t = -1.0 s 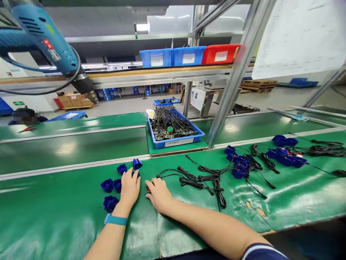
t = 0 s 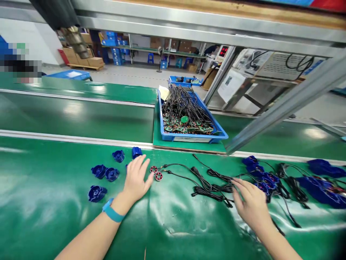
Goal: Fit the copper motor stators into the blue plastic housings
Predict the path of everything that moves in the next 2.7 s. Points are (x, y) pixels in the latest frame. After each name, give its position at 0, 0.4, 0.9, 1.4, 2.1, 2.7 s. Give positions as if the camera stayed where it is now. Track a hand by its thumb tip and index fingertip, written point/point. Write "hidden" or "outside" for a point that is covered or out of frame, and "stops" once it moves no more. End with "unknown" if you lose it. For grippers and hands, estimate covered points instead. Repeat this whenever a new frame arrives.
copper motor stator with black cable: (158, 176) (160, 177) (165, 174) (166, 168) (165, 174) (158, 179)
blue plastic housing: (128, 168) (144, 180) (150, 181) (151, 178) (142, 173) (151, 179)
left hand: (150, 173)/(149, 161) (146, 183)/(147, 172) (153, 191)/(154, 172) (154, 180)/(157, 171) (148, 176)/(143, 168) (151, 183)/(154, 173)
right hand: (232, 189)/(228, 182) (155, 182)/(156, 173) (159, 183)/(161, 173) (161, 173)/(161, 165) (160, 176)/(160, 168) (154, 183)/(153, 174)

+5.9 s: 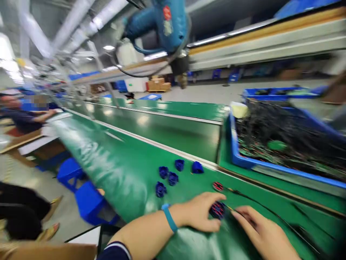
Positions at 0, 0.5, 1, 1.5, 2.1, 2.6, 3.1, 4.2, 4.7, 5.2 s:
copper motor stator with black cable: (217, 209) (221, 207) (224, 209) (224, 211) (223, 210) (225, 210) (230, 214) (249, 235) hidden hidden
blue plastic housing: (217, 210) (222, 209) (221, 207) (221, 209) (223, 210) (223, 210) (228, 214) (249, 236) hidden hidden
blue plastic housing: (197, 168) (197, 168) (197, 168) (197, 168) (197, 168) (197, 168) (197, 168) (197, 168) (204, 177) (202, 188)
left hand: (221, 231)/(226, 200) (218, 214)/(226, 205) (222, 217)/(226, 207) (224, 223)/(225, 209) (225, 223)/(225, 210) (226, 225)/(224, 209) (228, 222)/(229, 209) (228, 229)/(231, 202) (216, 193)/(209, 183) (206, 191)/(204, 186)
right hand: (235, 215)/(234, 215) (236, 210)/(234, 208) (232, 208)/(227, 205) (231, 209)/(224, 200) (228, 209)/(220, 201) (225, 210)/(220, 204) (232, 212)/(229, 210) (251, 249)/(247, 239) unknown

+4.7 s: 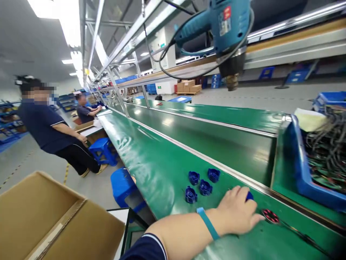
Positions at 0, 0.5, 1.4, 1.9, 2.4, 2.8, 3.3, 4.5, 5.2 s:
copper motor stator with black cable: (270, 216) (270, 216) (288, 240) (276, 237) (273, 238) (274, 238) (265, 230) (265, 241) (277, 245)
blue plastic housing: (248, 196) (245, 209) (257, 220) (265, 230) (265, 232) (270, 235) (267, 230) (269, 242) (280, 245)
left hand: (266, 223)/(255, 206) (251, 214)/(249, 207) (262, 237)/(259, 207) (267, 243)/(274, 227) (266, 243)/(275, 230) (270, 248)/(280, 234) (269, 243)/(271, 230) (274, 256)/(272, 239) (277, 256)/(283, 242)

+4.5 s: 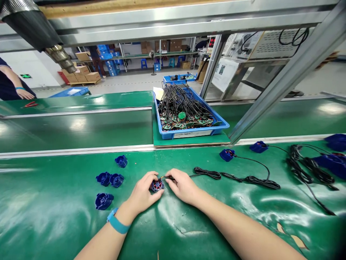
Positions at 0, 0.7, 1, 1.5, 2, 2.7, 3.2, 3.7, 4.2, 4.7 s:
copper motor stator with black cable: (157, 186) (162, 182) (162, 182) (162, 182) (161, 182) (163, 182) (166, 181) (162, 180) (167, 183) (168, 182)
blue plastic housing: (157, 186) (160, 183) (161, 182) (160, 182) (161, 181) (164, 182) (167, 181) (163, 180) (167, 183) (168, 183)
left hand: (161, 191)/(158, 182) (162, 189)/(162, 178) (163, 189)/(162, 178) (163, 187)/(164, 178) (160, 187)/(163, 179) (161, 186)/(163, 180) (162, 185)/(163, 180) (161, 186)/(160, 177) (166, 190)/(165, 178) (168, 188)/(167, 179)
right hand: (168, 180)/(166, 178) (169, 180)/(165, 179) (167, 183)/(163, 182) (167, 186)/(162, 185) (167, 184)/(161, 180) (168, 185)/(161, 181) (168, 185)/(162, 183) (170, 188)/(163, 182) (167, 181)/(164, 179) (169, 179)/(167, 177)

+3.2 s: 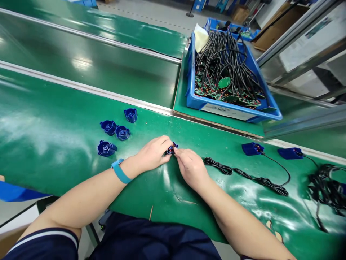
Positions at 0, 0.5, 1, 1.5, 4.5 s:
copper motor stator with black cable: (171, 149) (169, 148) (174, 152) (176, 152) (233, 153)
blue plastic housing: (171, 149) (169, 148) (173, 152) (175, 151) (231, 153)
left hand: (170, 153)/(173, 148) (169, 153)/(171, 145) (173, 159)/(176, 148) (176, 159)/(179, 149) unknown

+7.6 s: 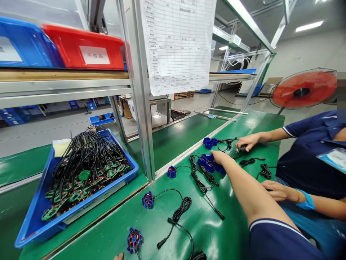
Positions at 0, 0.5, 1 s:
bunch of copper stators with cables: hidden (244, 117) (117, 256)
right hand: (211, 158)/(211, 155) (236, 118)/(243, 112) outside/(99, 253)

